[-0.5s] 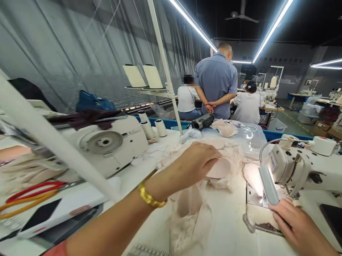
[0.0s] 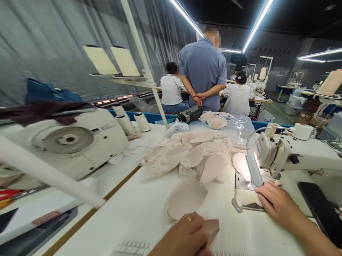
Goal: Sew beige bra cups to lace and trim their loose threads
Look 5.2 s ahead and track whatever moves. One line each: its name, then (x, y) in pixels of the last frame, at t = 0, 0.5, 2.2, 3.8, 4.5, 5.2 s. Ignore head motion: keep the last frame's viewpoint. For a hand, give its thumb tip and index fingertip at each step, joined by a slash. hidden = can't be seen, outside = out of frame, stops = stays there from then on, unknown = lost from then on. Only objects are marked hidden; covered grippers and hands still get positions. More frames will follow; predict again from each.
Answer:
beige bra cup with lace: (188, 201) (222, 193) outside outside outside outside
beige bra cup with lace: (241, 166) (220, 163) stops
left hand: (209, 249)/(208, 252) (246, 193)/(255, 201) outside outside outside outside/(211, 210)
right hand: (261, 195)/(254, 198) (256, 196)/(253, 201) outside/(236, 222) outside/(240, 251) outside outside/(231, 247)

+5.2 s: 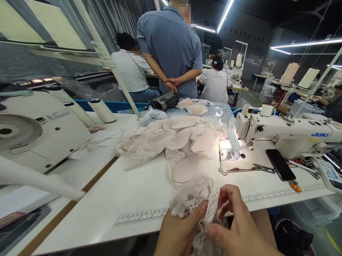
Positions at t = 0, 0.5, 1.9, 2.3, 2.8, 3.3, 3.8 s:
beige bra cup with lace: (197, 210) (203, 227) (205, 224) (219, 222) (217, 222) (216, 221) (219, 218)
left hand: (212, 199)/(200, 178) (202, 199)/(199, 199) (195, 198)/(186, 203) (206, 206)/(200, 205) (207, 210)/(200, 200) (199, 205)/(195, 206) (202, 206)/(193, 210)
right hand: (208, 220)/(217, 196) (219, 235)/(216, 230) (223, 210)/(229, 214) (239, 197)/(245, 203) stops

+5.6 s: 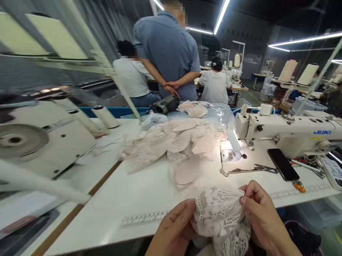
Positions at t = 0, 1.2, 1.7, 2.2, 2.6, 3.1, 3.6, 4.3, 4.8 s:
beige bra cup with lace: (220, 215) (214, 223) (211, 219) (212, 220) (219, 220) (221, 218) (221, 215) stops
right hand: (239, 198)/(247, 200) (227, 220)/(234, 203) (222, 211)/(229, 189) (229, 202)/(234, 184) (241, 194)/(244, 181) (244, 192)/(246, 181) (243, 193)/(244, 182) (242, 195)/(243, 184) (242, 197)/(243, 184)

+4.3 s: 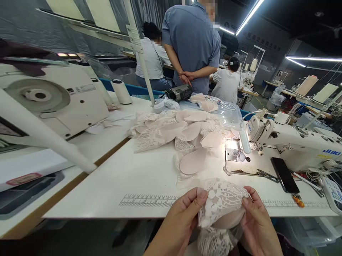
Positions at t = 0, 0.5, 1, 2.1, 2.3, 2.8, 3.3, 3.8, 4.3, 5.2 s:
left hand: (210, 190)/(208, 201) (206, 192)/(207, 204) (217, 198)/(218, 192) (220, 208)/(220, 195) (220, 205)/(218, 193) (220, 212)/(210, 206) (211, 194)/(201, 181) (208, 191)/(202, 179) (206, 188)/(202, 177) (209, 191)/(206, 179)

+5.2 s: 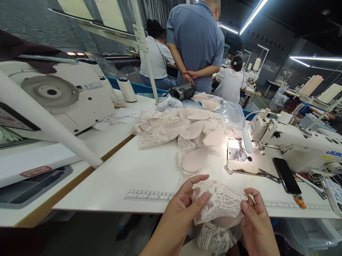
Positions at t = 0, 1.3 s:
beige bra cup with lace: (220, 209) (205, 215)
left hand: (211, 189)/(208, 177) (209, 196)/(211, 188)
right hand: (244, 202)/(245, 191) (199, 176)/(201, 178)

